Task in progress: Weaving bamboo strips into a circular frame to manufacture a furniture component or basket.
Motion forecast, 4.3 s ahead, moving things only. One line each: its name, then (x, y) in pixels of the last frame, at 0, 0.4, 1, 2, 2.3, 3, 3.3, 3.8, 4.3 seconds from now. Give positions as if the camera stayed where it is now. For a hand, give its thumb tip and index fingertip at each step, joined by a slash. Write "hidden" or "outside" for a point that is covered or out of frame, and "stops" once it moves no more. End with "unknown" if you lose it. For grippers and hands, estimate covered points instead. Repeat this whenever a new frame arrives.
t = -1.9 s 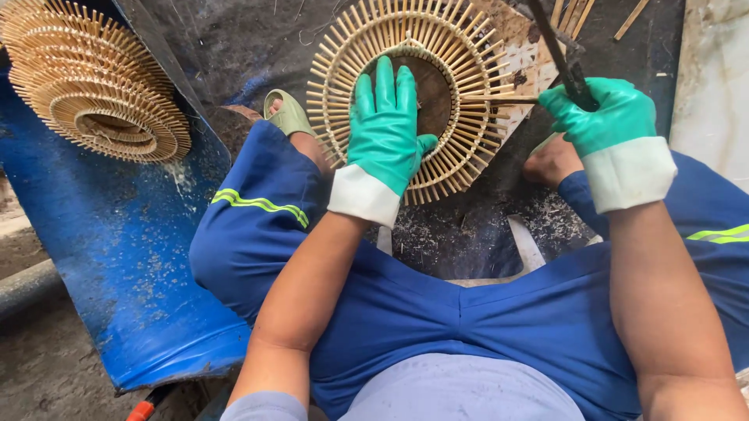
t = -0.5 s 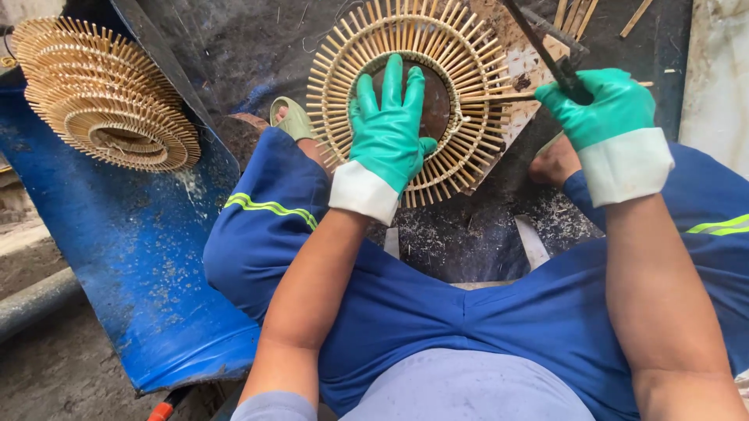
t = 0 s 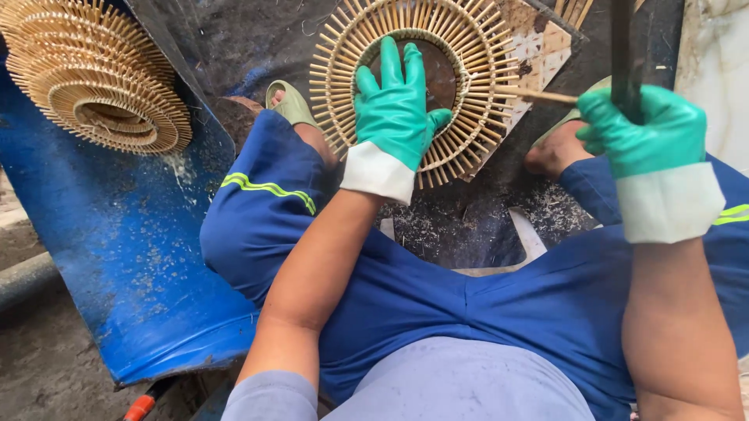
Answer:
long dark metal blade: (626, 76) (556, 88) (615, 193) (648, 55) (598, 51) (599, 106) (536, 233) (617, 179) (591, 73)
flat bamboo stick: (591, 102) (545, 118) (537, 170) (590, 83) (561, 78) (566, 101) (514, 208) (572, 180) (568, 82)
left hand: (447, 121)/(406, 47) (449, 117)/(408, 44) (445, 118)/(407, 46) (441, 131)/(419, 50) (437, 133)/(425, 49) (435, 129)/(443, 65) (435, 127)/(443, 68) (422, 127)/(447, 83) (445, 125)/(427, 51)
right hand: (582, 101)/(586, 102) (535, 117)/(542, 135) (560, 165)/(556, 136) (585, 79)/(598, 71) (550, 83)/(562, 80) (574, 100)/(575, 101) (531, 203)/(520, 172) (585, 162)/(607, 128) (554, 83)/(582, 77)

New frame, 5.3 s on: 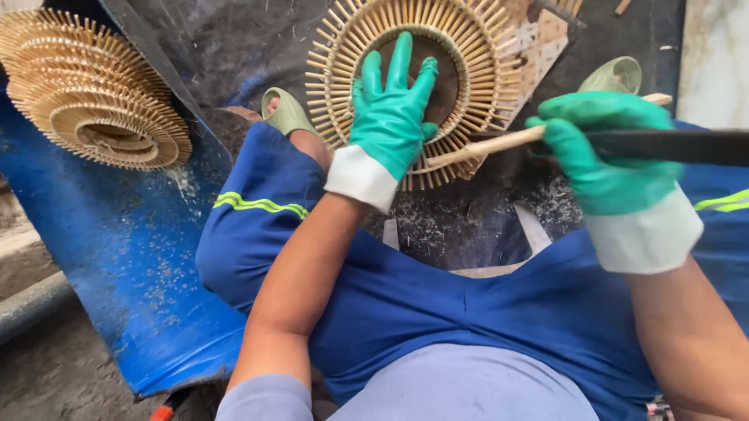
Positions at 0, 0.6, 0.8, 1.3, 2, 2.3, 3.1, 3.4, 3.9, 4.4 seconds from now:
long dark metal blade: (644, 145) (598, 68) (604, 69) (628, 120) (639, 99) (597, 61) (616, 127) (616, 116) (597, 64) (610, 55)
flat bamboo stick: (544, 133) (563, 85) (568, 90) (561, 112) (571, 100) (559, 86) (547, 129) (546, 112) (558, 89) (576, 67)
left hand: (433, 137)/(434, 66) (440, 136)/(425, 57) (432, 140)/(432, 63) (431, 140)/(443, 71) (420, 131)/(442, 86) (432, 139)/(422, 63) (429, 141)/(436, 76) (411, 143)/(438, 88) (428, 141)/(413, 65) (430, 137)/(420, 58)
right hand: (553, 136)/(556, 126) (555, 87)/(571, 85) (561, 82)/(576, 81) (585, 92)/(575, 92) (581, 89)/(589, 85) (552, 80)/(566, 81) (546, 103)/(547, 105) (547, 100)/(547, 96) (548, 82)/(564, 82) (562, 65)/(575, 69)

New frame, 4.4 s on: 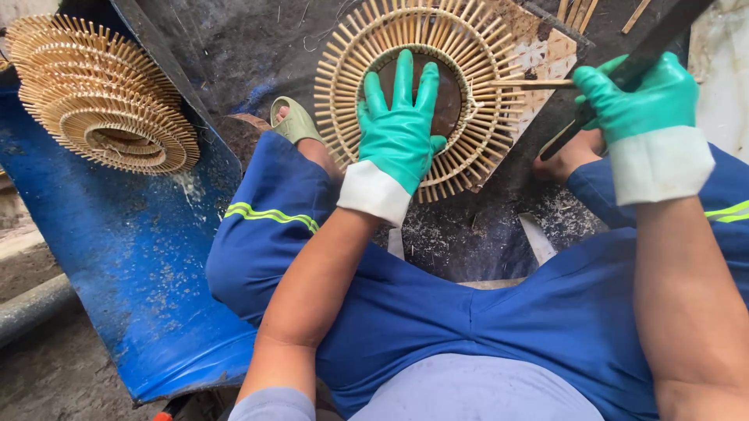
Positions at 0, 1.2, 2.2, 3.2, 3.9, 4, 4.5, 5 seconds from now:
long dark metal blade: (626, 72) (585, 229) (641, 112) (560, 254) (635, 100) (614, 85) (560, 254) (561, 246)
flat bamboo stick: (591, 83) (564, 218) (602, 107) (543, 267) (591, 108) (573, 112) (554, 260) (542, 262)
right hand: (577, 81)/(589, 85) (568, 181)/(554, 167) (600, 101)/(660, 48) (554, 207)/(537, 187) (590, 102)/(621, 90) (573, 104)/(605, 93) (563, 207)/(549, 187) (562, 206)/(545, 189)

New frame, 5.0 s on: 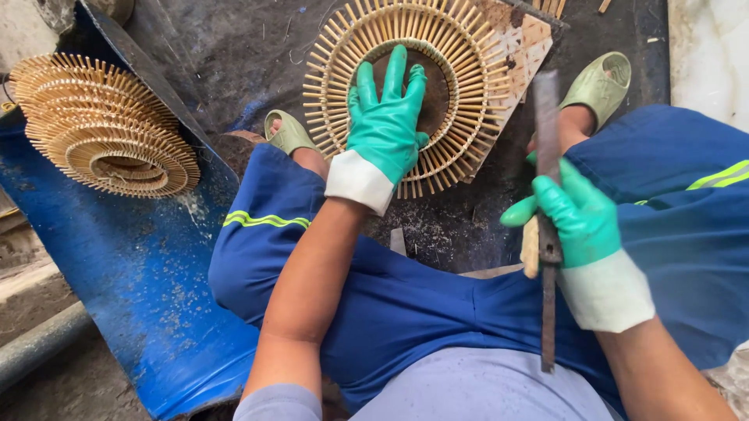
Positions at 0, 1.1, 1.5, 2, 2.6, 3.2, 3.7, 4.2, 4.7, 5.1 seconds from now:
long dark metal blade: (548, 222) (548, 67) (598, 51) (557, 64) (550, 65) (546, 65) (550, 65) (582, 59) (652, 80) (590, 194)
flat bamboo stick: (531, 240) (526, 100) (581, 67) (553, 90) (547, 94) (540, 92) (538, 87) (563, 76) (592, 89) (510, 170)
left hand: (424, 142)/(420, 69) (455, 125)/(452, 98) (429, 143)/(408, 77) (422, 148)/(421, 88) (419, 145)/(403, 72) (421, 144)/(417, 77) (423, 141)/(407, 68) (412, 135)/(414, 63) (420, 137)/(401, 60) (425, 133)/(403, 58)
right hand: (543, 182)/(527, 168) (530, 98)/(528, 72) (560, 66)/(583, 58) (535, 90)/(558, 84) (531, 93)/(549, 91) (524, 89)/(540, 87) (529, 80)/(541, 80) (546, 74)/(557, 74) (588, 91)/(594, 81) (520, 168)/(504, 157)

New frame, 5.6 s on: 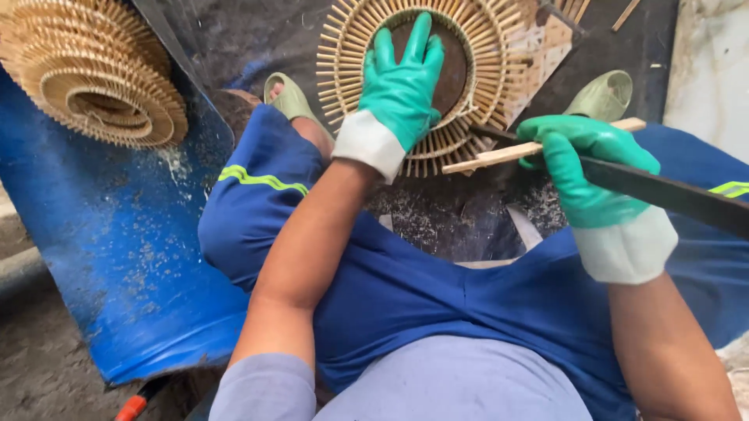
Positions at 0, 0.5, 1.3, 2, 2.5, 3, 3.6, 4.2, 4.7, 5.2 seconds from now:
long dark metal blade: (620, 178) (610, 57) (660, 70) (663, 92) (662, 123) (627, 78) (671, 92) (669, 95) (670, 85) (584, 63)
flat bamboo stick: (544, 146) (576, 81) (611, 75) (606, 88) (583, 113) (602, 93) (601, 96) (596, 95) (605, 86) (563, 78)
left hand: (429, 122)/(436, 43) (435, 123)/(435, 42) (428, 128)/(448, 57) (439, 127)/(437, 48) (434, 129)/(440, 52) (440, 127)/(439, 46) (438, 128)/(445, 55) (430, 128)/(453, 70) (422, 120)/(453, 82) (438, 128)/(437, 58)
right hand: (549, 145)/(537, 133) (558, 73)/(568, 80) (605, 66)/(606, 72) (619, 72)/(606, 77) (579, 93)/(573, 89) (578, 80)/(587, 85) (597, 77)/(580, 80) (607, 76)/(596, 81) (604, 64)/(597, 65) (545, 68)/(556, 75)

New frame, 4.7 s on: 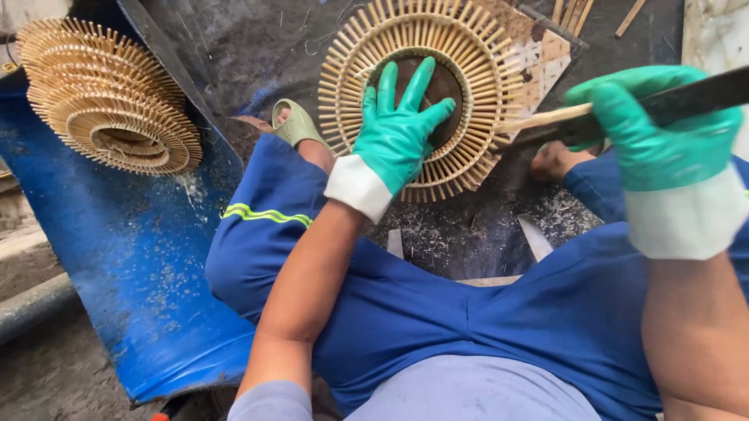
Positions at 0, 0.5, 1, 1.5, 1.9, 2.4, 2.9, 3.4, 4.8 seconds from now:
circular spoked bamboo frame: (421, 98) (416, 98) (416, 96) (413, 96) (417, 104) (354, 55) (432, 94) (422, 96) (417, 106)
long dark metal blade: (661, 108) (581, 77) (549, 234) (590, 76) (562, 90) outside (570, 69) (542, 70) (599, 257)
flat bamboo stick: (597, 108) (562, 91) (525, 217) (566, 44) (555, 86) (532, 172) stops
left hand: (422, 139)/(450, 101) (438, 146)/(433, 78) (437, 146)/(435, 80) (426, 203)/(417, 156) (436, 204)/(451, 175) (308, 163)/(306, 117) (340, 125)/(330, 108) (394, 127)/(372, 78) (458, 161)/(447, 61)
right hand: (591, 88)/(586, 88) (542, 84)/(553, 89) (536, 188)/(516, 182) (592, 44)/(574, 53) (562, 62)/(544, 69) outside (526, 93)/(534, 96) (506, 97)/(514, 98) (600, 217)/(565, 207)

